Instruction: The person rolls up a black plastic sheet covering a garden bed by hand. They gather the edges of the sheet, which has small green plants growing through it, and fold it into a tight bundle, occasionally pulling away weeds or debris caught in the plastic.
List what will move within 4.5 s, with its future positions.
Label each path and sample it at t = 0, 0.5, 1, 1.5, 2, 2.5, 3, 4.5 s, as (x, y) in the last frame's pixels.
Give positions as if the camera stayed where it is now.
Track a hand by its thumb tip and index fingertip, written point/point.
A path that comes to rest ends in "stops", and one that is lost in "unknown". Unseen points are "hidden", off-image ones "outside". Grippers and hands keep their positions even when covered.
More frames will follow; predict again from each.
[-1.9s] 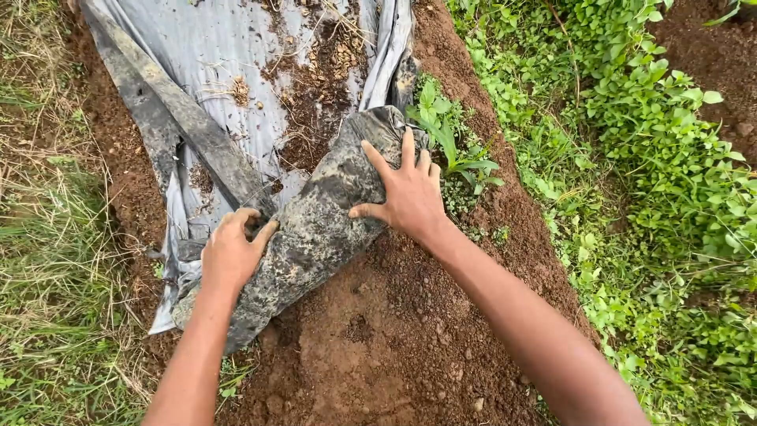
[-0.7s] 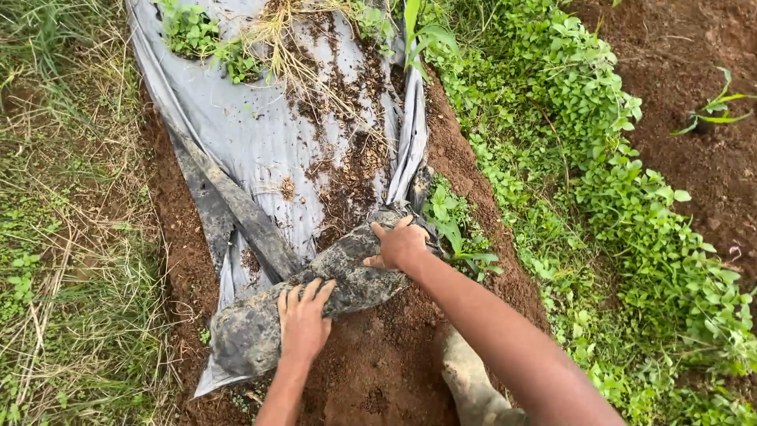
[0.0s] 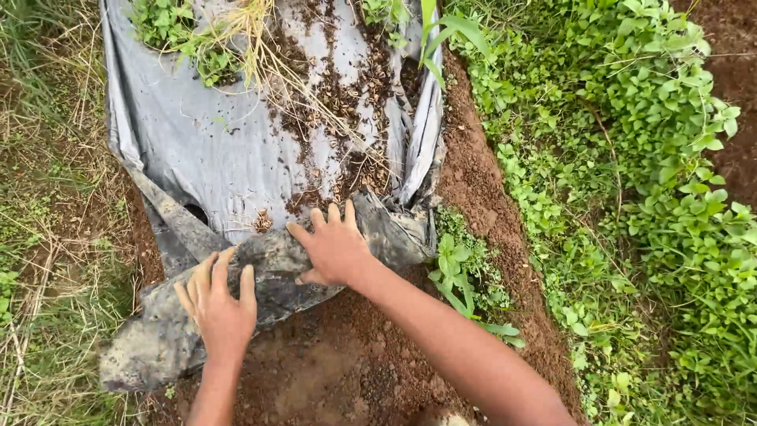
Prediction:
black and silver plastic mulch sheet: (278, 275) (256, 204) (280, 154) (278, 120) (271, 117) (284, 103) (282, 80) (272, 62)
left hand: (246, 267)/(230, 249) (293, 237)/(278, 190) (288, 160)/(266, 146) (334, 158)/(303, 105) (316, 168)/(308, 100) (326, 155)/(311, 95) (323, 127)/(311, 81) (322, 143)/(307, 86)
right hand: (301, 280)/(286, 223) (299, 163)/(315, 162) (318, 177)/(312, 118) (312, 126)/(315, 97) (310, 108)/(324, 72) (316, 104)/(336, 64) (431, 30)/(434, 45) outside

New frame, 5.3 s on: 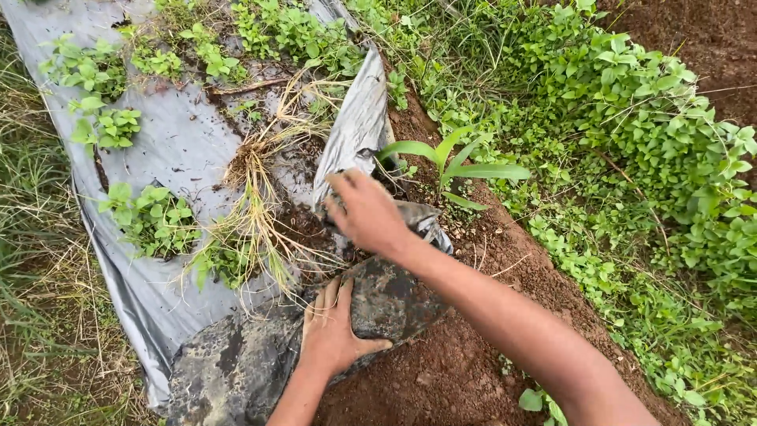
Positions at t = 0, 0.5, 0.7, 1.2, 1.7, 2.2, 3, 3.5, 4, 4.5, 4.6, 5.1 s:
black and silver plastic mulch sheet: (310, 331) (316, 322) (315, 322) (299, 327) (295, 317) (282, 291) (257, 264) (238, 253) (238, 232) (260, 219) (260, 215) (263, 167)
left hand: (393, 346)/(349, 276) (393, 343)/(350, 276) (392, 342)/(349, 275) (379, 318)/(344, 265) (360, 294)/(324, 261) (331, 326)/(301, 272) (276, 283)/(242, 235) (133, 353)/(128, 347) (34, 366)/(97, 355) (96, 269)/(105, 267) (95, 258)/(102, 253) (182, 125)/(175, 140)
right hand: (325, 202)/(321, 181) (438, 133)/(464, 104) (442, 143)/(461, 117) (393, 328)/(377, 254) (378, 319)/(344, 259) (339, 266)/(331, 220) (315, 276)/(270, 232) (293, 241)/(262, 206) (280, 210)/(257, 188) (286, 213)/(262, 189) (285, 209)/(264, 186) (289, 174)/(283, 149)

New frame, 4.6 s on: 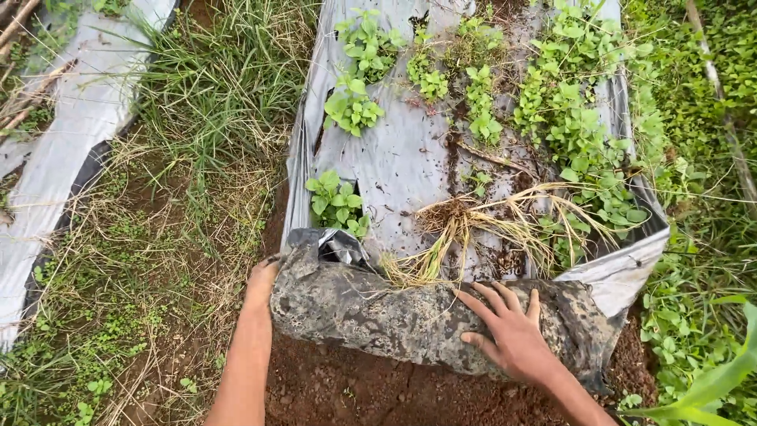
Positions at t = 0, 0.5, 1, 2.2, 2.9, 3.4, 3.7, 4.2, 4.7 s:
black and silver plastic mulch sheet: (435, 319) (473, 285) (471, 278) (462, 231) (480, 207) (484, 204) (471, 192) (473, 166) (465, 135)
left hand: (287, 249)/(292, 245) (433, 197)/(413, 195) (416, 237)/(410, 224) (513, 228)/(494, 181) (509, 224)/(490, 181) (515, 212)/(488, 175) (525, 195)/(482, 167) (500, 137)/(492, 127) (477, 167)/(472, 117)
right hand: (461, 335)/(456, 292) (493, 311)/(498, 272) (471, 305)/(467, 253) (619, 224)/(618, 231) (553, 137)/(553, 129) (568, 192)/(623, 144) (529, 235)/(570, 172) (517, 195)/(515, 150) (494, 119)/(511, 101)

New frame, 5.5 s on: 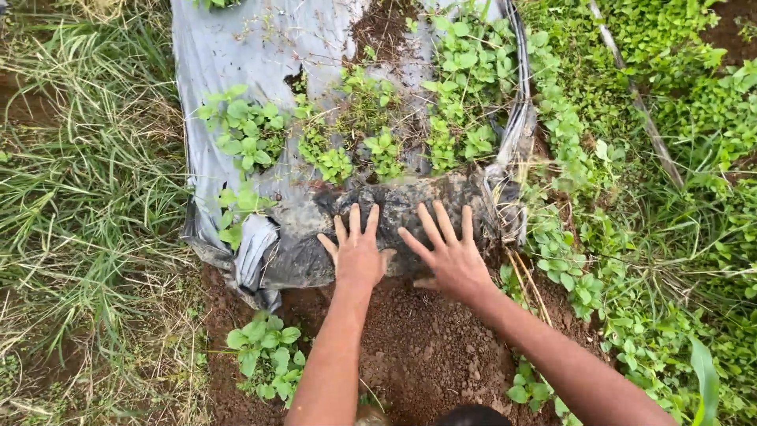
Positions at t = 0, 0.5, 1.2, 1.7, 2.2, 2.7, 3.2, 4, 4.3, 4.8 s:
black and silver plastic mulch sheet: (373, 231) (353, 195) (342, 179) (338, 172) (342, 142) (344, 108) (340, 112) (349, 80) (354, 58) (375, 52)
left hand: (391, 254)/(376, 208) (382, 183)/(365, 162) (376, 147)/(363, 154) (390, 162)/(365, 140) (385, 165)/(369, 104) (373, 98)/(360, 69) (287, 195)/(231, 150) (235, 103)/(224, 73) (403, 64)/(371, 24) (422, 96)/(401, 28)
right hand: (417, 285)/(400, 232) (402, 226)/(382, 167) (385, 196)/(378, 145) (392, 182)/(373, 131) (410, 48)/(410, 42) (401, 137)/(390, 73) (402, 109)/(390, 56) (398, 56)/(388, 31) (401, 46)/(388, 31) (533, 15)/(558, 20)

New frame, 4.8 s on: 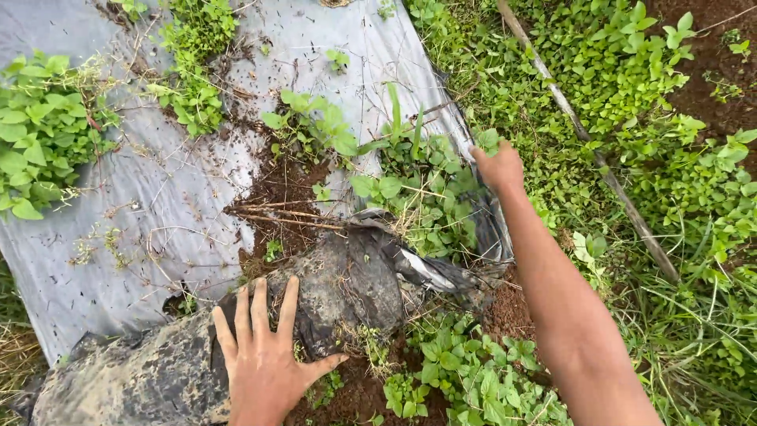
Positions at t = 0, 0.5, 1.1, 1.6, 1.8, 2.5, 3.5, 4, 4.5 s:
black and silver plastic mulch sheet: (260, 331) (246, 333) (250, 327) (213, 342) (205, 351) (202, 350) (182, 340) (168, 313) (171, 293)
left hand: (348, 358)/(293, 279) (344, 359)/(292, 280) (339, 358)/(292, 271) (321, 353)/(284, 288) (330, 362)/(286, 279) (328, 340)/(292, 262) (271, 351)/(274, 291) (259, 316)/(254, 235) (228, 289)/(214, 219)
right hand: (469, 149)/(502, 143) (467, 200)/(470, 194) (493, 68)/(479, 85) (232, 255)/(235, 253) (221, 247)/(268, 241) (306, 312)/(320, 246) (347, 313)/(283, 254) (280, 311)/(274, 221) (302, 263)/(243, 209)

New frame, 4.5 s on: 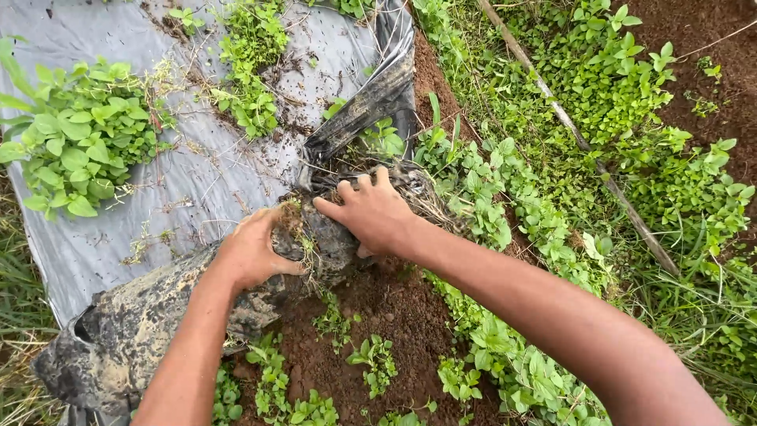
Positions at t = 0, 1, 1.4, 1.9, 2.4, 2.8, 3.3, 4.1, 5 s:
black and silver plastic mulch sheet: (248, 278) (244, 231) (252, 207) (250, 184) (242, 149) (240, 137) (236, 135) (213, 139) (173, 167)
left hand: (302, 275)/(284, 211) (322, 255)/(296, 176) (301, 203)/(262, 149) (313, 239)/(258, 166) (261, 181)/(217, 123) (253, 159)/(202, 107) (254, 159)/(203, 109) (237, 164)/(190, 112) (40, 361)/outside
right hand: (367, 252)/(315, 200) (377, 212)/(331, 183) (334, 184)/(293, 135) (332, 168)/(287, 113) (405, 47)/(422, 21) (399, 108)/(411, 91) (370, 91)/(370, 98) (261, 193)/(200, 120) (239, 157)/(184, 105)

